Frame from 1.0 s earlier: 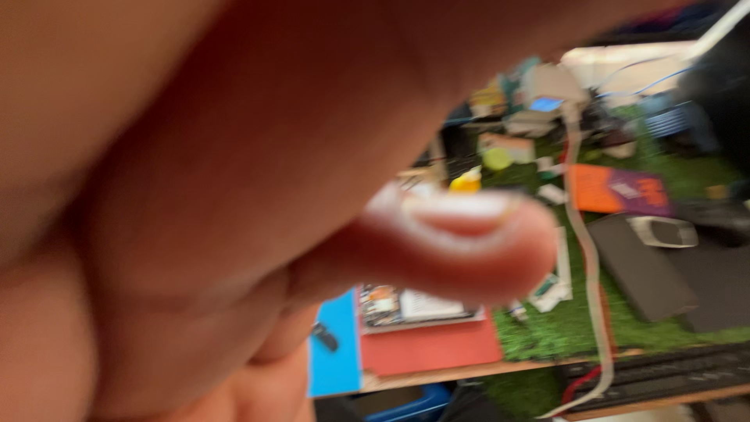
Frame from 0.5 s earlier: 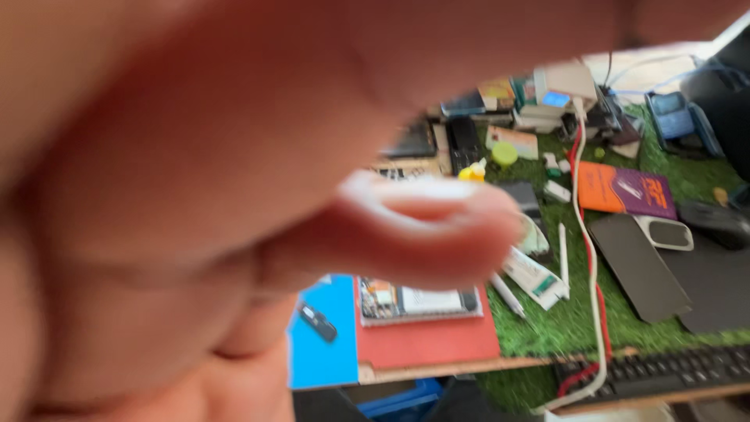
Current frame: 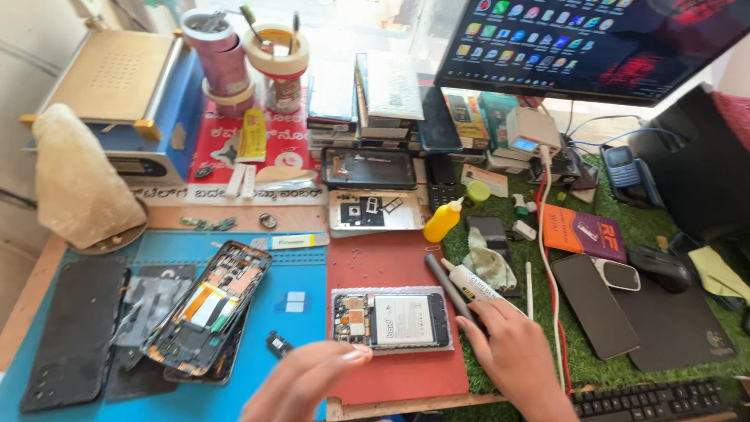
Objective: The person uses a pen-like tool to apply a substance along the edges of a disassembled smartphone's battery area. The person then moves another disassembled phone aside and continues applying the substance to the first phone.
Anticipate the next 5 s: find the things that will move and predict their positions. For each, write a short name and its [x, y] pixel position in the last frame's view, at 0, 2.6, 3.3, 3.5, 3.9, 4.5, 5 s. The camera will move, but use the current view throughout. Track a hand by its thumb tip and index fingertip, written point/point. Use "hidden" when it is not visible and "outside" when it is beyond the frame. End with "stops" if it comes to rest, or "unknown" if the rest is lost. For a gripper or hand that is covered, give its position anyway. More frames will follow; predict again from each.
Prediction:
grey pen-shaped electric screwdriver with blue cap: [450, 288] [471, 266] [425, 245] [424, 243] [426, 244] [443, 248] [521, 288]
left hand: [355, 392]/[345, 343] [366, 396]/[357, 371] [358, 353]/[357, 332] [355, 353]/[358, 331] [353, 351]/[358, 332] [362, 356]/[357, 332] [412, 359]/[420, 340]
right hand: [459, 318]/[471, 305] [476, 275]/[459, 266] [401, 256]/[408, 246] [401, 256]/[409, 246] [402, 256]/[410, 247] [421, 261]/[425, 250] [494, 291]/[506, 280]

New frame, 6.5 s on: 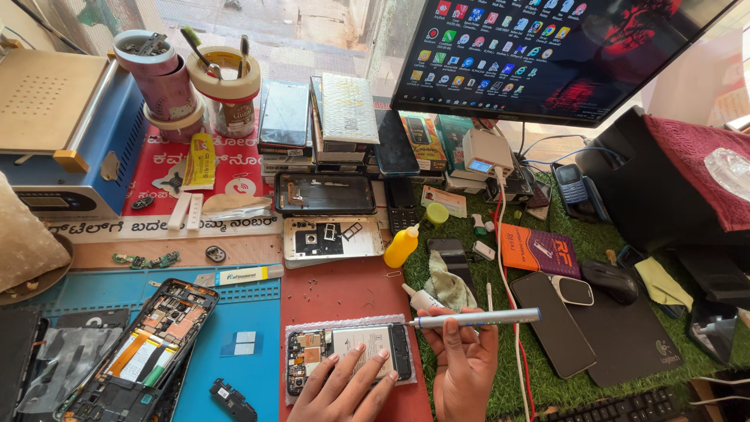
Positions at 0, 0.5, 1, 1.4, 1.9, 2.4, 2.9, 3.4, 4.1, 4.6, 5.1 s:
grey pen-shaped electric screwdriver with blue cap: [476, 319] [475, 319] [470, 320] [432, 294] [428, 294] [427, 295] [429, 293] [430, 296] [439, 287] [393, 275] [392, 273]
left hand: [378, 399]/[388, 375] [377, 399]/[387, 376] [377, 399]/[387, 376] [376, 398]/[387, 377] [377, 399]/[388, 376] [381, 403]/[387, 376] outside/[384, 377] outside/[384, 376] outside/[356, 371] stops
right hand: [452, 323]/[461, 310] [451, 324]/[461, 311] [438, 327]/[450, 310] [406, 316]/[411, 304] [404, 317]/[407, 306] [404, 317]/[409, 306] [405, 317]/[408, 303] [406, 319]/[409, 307] [418, 298]/[422, 286] [364, 288]/[373, 278] [365, 288]/[374, 279]

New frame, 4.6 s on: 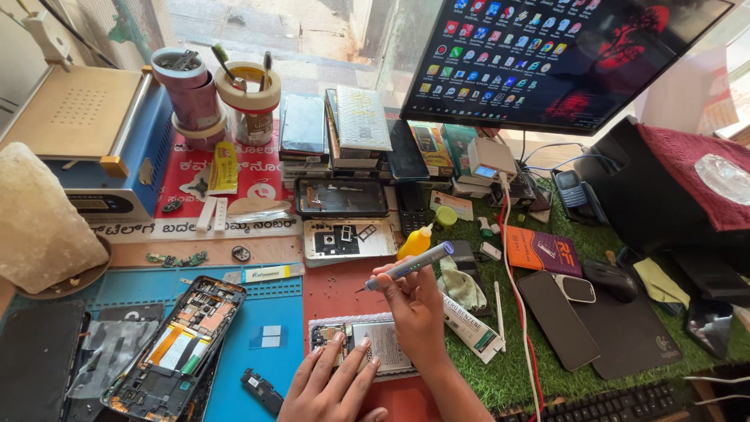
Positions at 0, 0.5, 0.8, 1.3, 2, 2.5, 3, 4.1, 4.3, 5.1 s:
grey pen-shaped electric screwdriver with blue cap: [409, 267] [408, 266] [420, 270] [503, 348] [514, 358] [518, 359] [518, 366] [521, 362] stops
left hand: [387, 408]/[371, 360] [386, 408]/[370, 360] [386, 409]/[370, 360] [382, 410]/[370, 362] [384, 409]/[374, 359] [415, 372]/[421, 352] [418, 374]/[418, 358] [403, 356]/[410, 354] [404, 355]/[410, 353] [413, 363]/[413, 353]
right hand: [382, 279]/[390, 270] [383, 280]/[391, 272] [395, 285]/[402, 272] [484, 351]/[486, 337] [488, 358]/[492, 346] [496, 362]/[501, 347] [501, 361]/[501, 354] [497, 357]/[501, 345] stops

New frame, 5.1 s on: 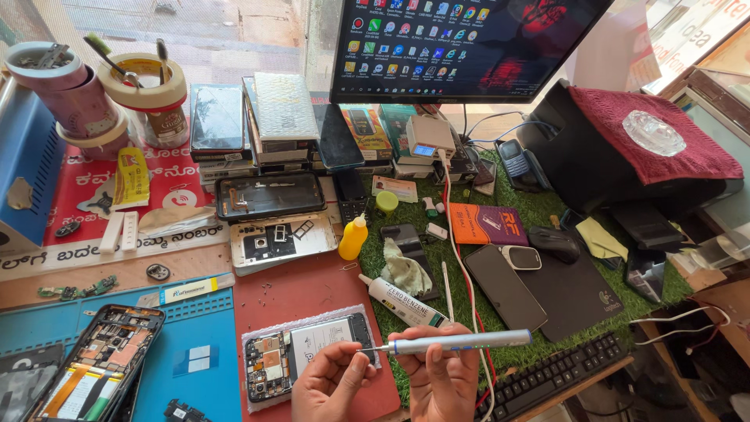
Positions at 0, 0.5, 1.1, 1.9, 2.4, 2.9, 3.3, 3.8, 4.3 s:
grey pen-shaped electric screwdriver with blue cap: [458, 342] [480, 355] [445, 351] [436, 350] [411, 356] [410, 349] [437, 351] stops
left hand: [357, 359]/[357, 349] [375, 376]/[360, 341] [377, 397]/[364, 349] [376, 398]/[362, 351] [326, 392]/[299, 342] stops
right hand: [436, 344]/[441, 326] [443, 353]/[452, 331] [413, 360]/[426, 332] [404, 362]/[417, 332] [382, 367]/[390, 344] [382, 362]/[390, 339] [403, 358]/[411, 342] [400, 363]/[409, 347] [412, 357]/[413, 341]

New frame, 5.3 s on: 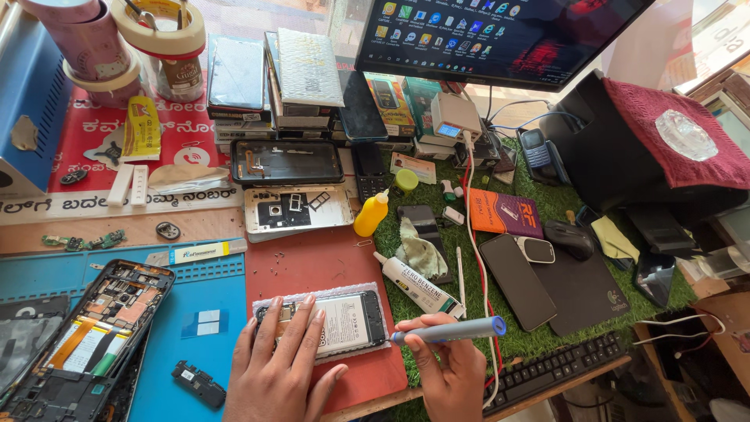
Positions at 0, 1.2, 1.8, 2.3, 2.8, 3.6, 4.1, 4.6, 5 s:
grey pen-shaped electric screwdriver with blue cap: [448, 332] [435, 327] stops

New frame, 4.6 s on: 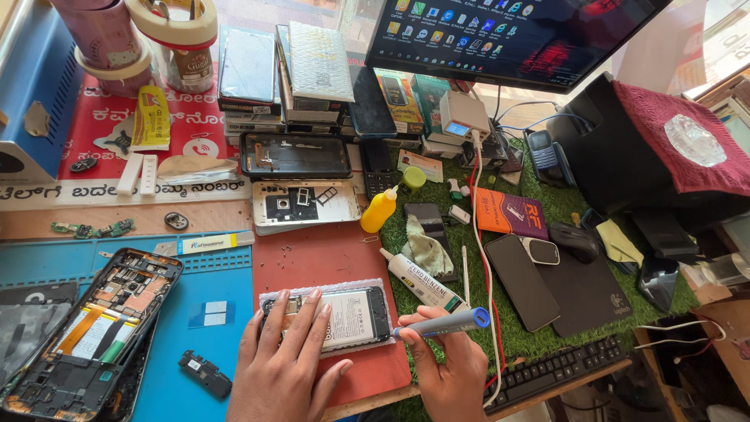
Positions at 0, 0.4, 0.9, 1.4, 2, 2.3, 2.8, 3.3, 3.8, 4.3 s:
grey pen-shaped electric screwdriver with blue cap: [442, 325] [444, 323] [444, 324] [446, 332] [459, 330] [463, 326] [453, 323] [474, 317] [465, 313] [465, 314]
left hand: [345, 365]/[320, 310] [344, 365]/[320, 310] [344, 364]/[320, 309] [344, 364]/[321, 309] [343, 366]/[320, 310] [343, 365]/[320, 312] [344, 366]/[319, 310] [353, 368]/[336, 327] [385, 358]/[376, 340] [381, 354]/[378, 345]
right hand: [407, 333]/[423, 310] [411, 331]/[424, 312] [410, 332]/[422, 315] [419, 335]/[418, 324] [420, 335]/[433, 315] [426, 333]/[435, 314] [422, 334]/[429, 315] [455, 325]/[451, 306] [456, 325]/[446, 305] [454, 325]/[445, 306]

